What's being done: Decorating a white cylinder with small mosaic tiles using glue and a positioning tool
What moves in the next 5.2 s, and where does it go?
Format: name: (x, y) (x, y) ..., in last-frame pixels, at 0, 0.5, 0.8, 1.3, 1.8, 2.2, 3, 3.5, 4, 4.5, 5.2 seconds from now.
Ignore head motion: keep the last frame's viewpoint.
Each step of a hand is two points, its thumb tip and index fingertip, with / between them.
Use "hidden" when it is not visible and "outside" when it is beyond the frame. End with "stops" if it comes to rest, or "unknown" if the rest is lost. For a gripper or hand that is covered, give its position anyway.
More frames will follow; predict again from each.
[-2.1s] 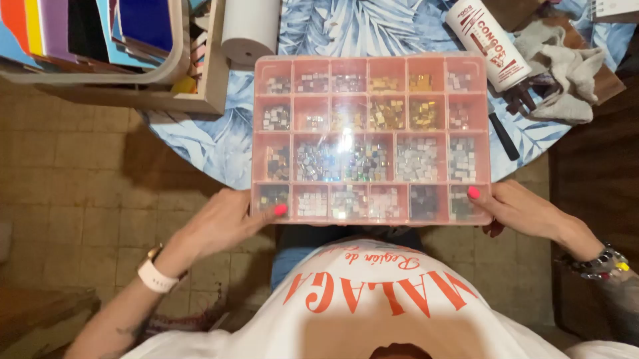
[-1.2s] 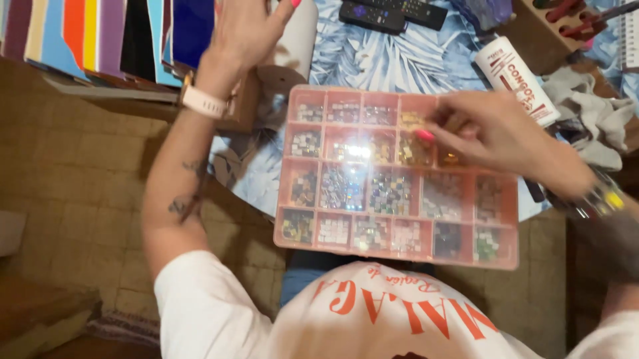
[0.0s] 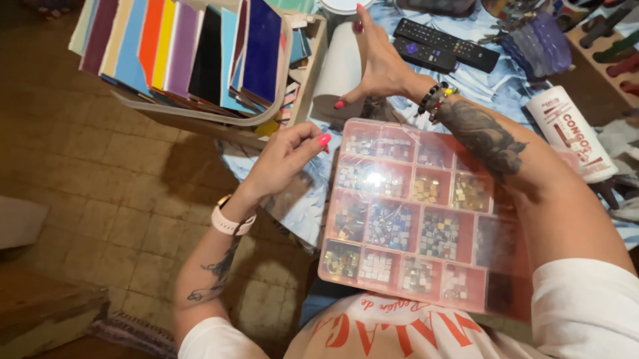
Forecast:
white cylinder with red gem: (341, 75) (483, 96) (497, 253) (493, 247) (505, 252) (515, 257) (505, 255) (496, 251) (497, 252) (486, 248) (481, 250)
white Congo glue bottle: (571, 135) (571, 135) (571, 135) (571, 135) (571, 135) (571, 135) (571, 135) (571, 135) (571, 135) (571, 135) outside
handful of small silver mosaic tiles: hidden hidden hidden (428, 158) (463, 149) (473, 155) (425, 160) hidden hidden hidden hidden
left hand: (327, 137)/(320, 154) (357, 162)/(352, 178) (414, 184)/(406, 199) (410, 116)/(453, 126) (439, 90)/(494, 115) (450, 97)/(502, 117) (441, 124)/(450, 135) (454, 145)/(458, 152) (448, 170)/(483, 151) (486, 251)/(470, 197) (484, 252)/(472, 195)
right hand: (339, 99)/(362, 0) (489, 193)/(564, 23) (505, 333)/(551, 173) (499, 334)/(549, 179) (566, 358)/(574, 180) (551, 333)/(589, 178) (537, 320)/(559, 228) (527, 320)/(547, 232) (526, 320)/(548, 231) outside outside

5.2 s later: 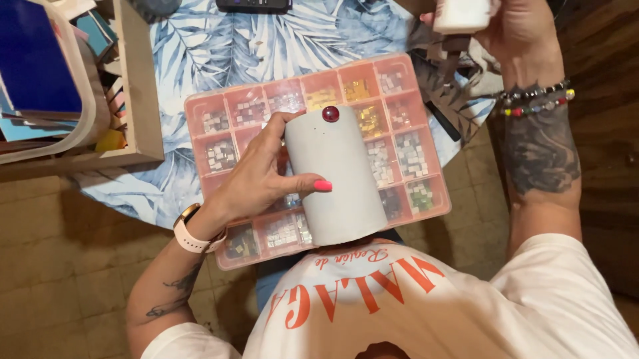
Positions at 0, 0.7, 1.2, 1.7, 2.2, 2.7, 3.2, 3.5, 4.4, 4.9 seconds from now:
white cylinder with red gem: (334, 177) (330, 181) (333, 180) (337, 181) (336, 181) (331, 186) (333, 182) (346, 182) (341, 173) (346, 173)
white Congo glue bottle: (462, 12) (360, 14) (336, 18) (341, 18) (342, 25) (427, 31) (461, 65) (485, 115) (442, 257) (495, 237)
left hand: (326, 179)/(309, 128) (323, 188)/(309, 135) (324, 185)/(313, 126) (327, 185)/(311, 137) (326, 185)/(310, 134) (308, 184)/(300, 154) (311, 210)/(331, 189) (332, 232)/(335, 222) (328, 229)/(319, 222) (324, 230)/(316, 227)
right hand: outside (386, 15)/outside (344, 43)/outside (341, 54)/outside (340, 66)/outside (450, 51)/outside (507, 87)/outside (515, 158)/(518, 59) (450, 223)/(462, 138) (435, 181)/(440, 129)

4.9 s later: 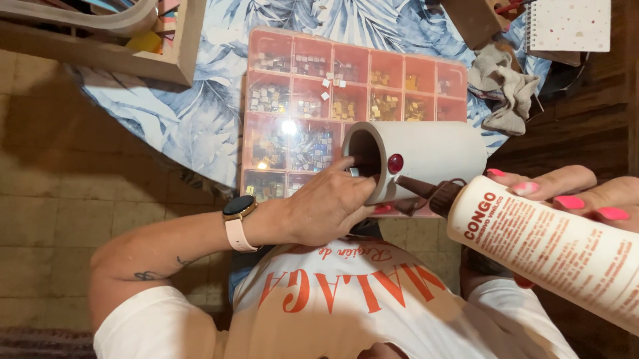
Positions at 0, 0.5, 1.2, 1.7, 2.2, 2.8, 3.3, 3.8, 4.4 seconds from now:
white cylinder with red gem: (415, 160) (411, 162) (413, 187) (411, 191) (411, 187) stops
white Congo glue bottle: (554, 249) (559, 264) (581, 328) (572, 331) (558, 295) (555, 259) (570, 219) (564, 156) (553, 126)
left hand: (374, 208)/(365, 204) (363, 202)/(350, 201) (365, 219)/(344, 227) (365, 221)/(342, 227) (366, 221)/(348, 225) (360, 221)/(346, 224) (360, 220)/(344, 226) (362, 227)/(348, 225) (355, 220)/(343, 226)
right hand: (494, 190)/(522, 143) (529, 255)/(582, 199) (517, 310)/(559, 258) (514, 301)/(549, 254) (539, 293)/(560, 246) (534, 283)/(570, 219) (526, 242)/(566, 179) (538, 190)/(550, 121) (520, 153)/(534, 87)

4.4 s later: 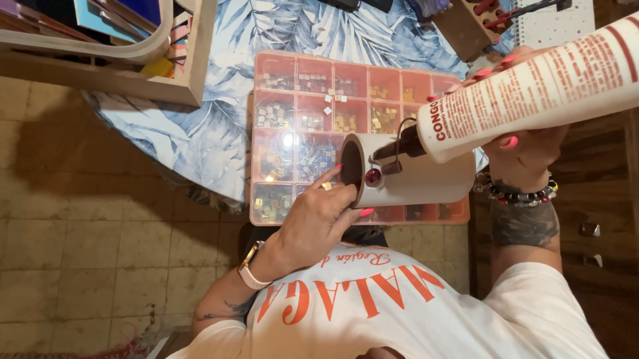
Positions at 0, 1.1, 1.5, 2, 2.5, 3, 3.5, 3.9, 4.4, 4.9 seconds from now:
white Congo glue bottle: (529, 92) (512, 56) (478, 77) (467, 94) stops
small silver square tile: (342, 99) hidden hidden (345, 93) hidden hidden hidden (371, 180) stops
left hand: (356, 207)/(345, 212) (372, 200)/(371, 200) (377, 200)/(372, 199) (367, 199)/(353, 202) (374, 200)/(360, 200) (370, 204)/(349, 206) (365, 205)/(361, 182) (356, 208)/(352, 165) (360, 205)/(354, 175) (357, 204)/(356, 175)
right hand: (506, 127)/(514, 65) (499, 77)/(510, 58) (468, 62)/(484, 36) (350, 98)/(349, 82) (399, 60)/(395, 53) (440, 170)/(449, 158) (410, 186)/(418, 175) (373, 183)/(373, 179) (375, 178)/(379, 182) (374, 180)/(377, 184)

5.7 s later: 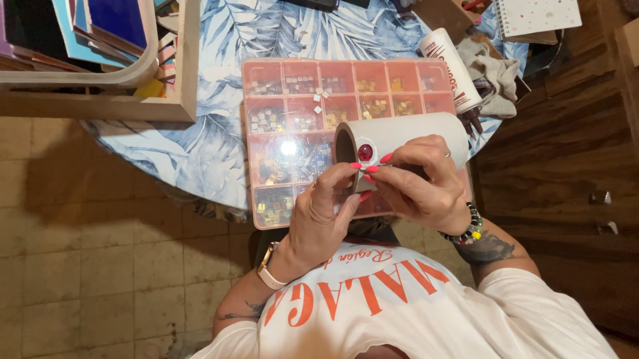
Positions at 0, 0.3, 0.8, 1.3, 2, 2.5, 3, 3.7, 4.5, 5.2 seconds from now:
small silver square tile: (318, 110) (318, 110) (318, 110) (318, 110) (318, 110) (319, 110) (320, 107) (341, 126) (376, 157) (375, 160)
left hand: (357, 195)/(355, 168) (358, 194)/(354, 168) (357, 194)/(352, 166) (355, 196)/(345, 161) (359, 196)/(340, 160) (364, 198)/(339, 164) (369, 195)/(342, 159) stops
right hand: (377, 168)/(376, 174) (377, 168)/(376, 176) (378, 166)/(374, 175) (367, 209)/(359, 169) (398, 188)/(392, 150) (336, 105)/(319, 96) (330, 98)/(326, 93) (396, 175)/(394, 178) (384, 154)/(385, 151) (397, 156)/(390, 166)

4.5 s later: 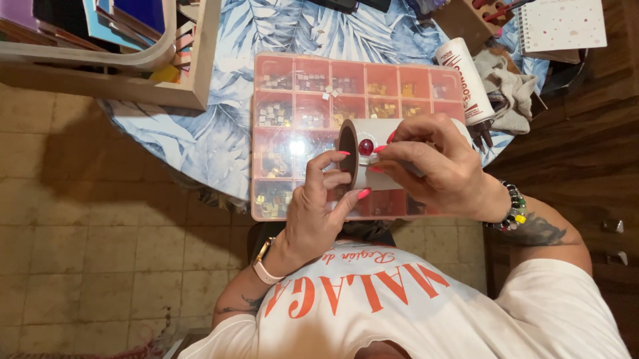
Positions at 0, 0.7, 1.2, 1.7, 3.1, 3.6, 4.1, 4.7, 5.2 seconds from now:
white cylinder with red gem: (405, 154) (406, 153) (406, 152) (410, 147) (404, 136) (413, 139) (409, 148) stops
long wooden skewer: hidden hidden hidden hidden hidden hidden (604, 112) (503, 243) (503, 237)
left hand: (362, 193)/(342, 156) (362, 192)/(342, 157) (363, 191)/(342, 157) (363, 189)/(349, 165) (360, 175)/(350, 156) (365, 178)/(362, 159) (362, 188)/(359, 171) stops
right hand: (380, 153)/(382, 150) (393, 156)/(386, 166) (396, 154)/(388, 162) (623, 84)/(581, 82) unknown

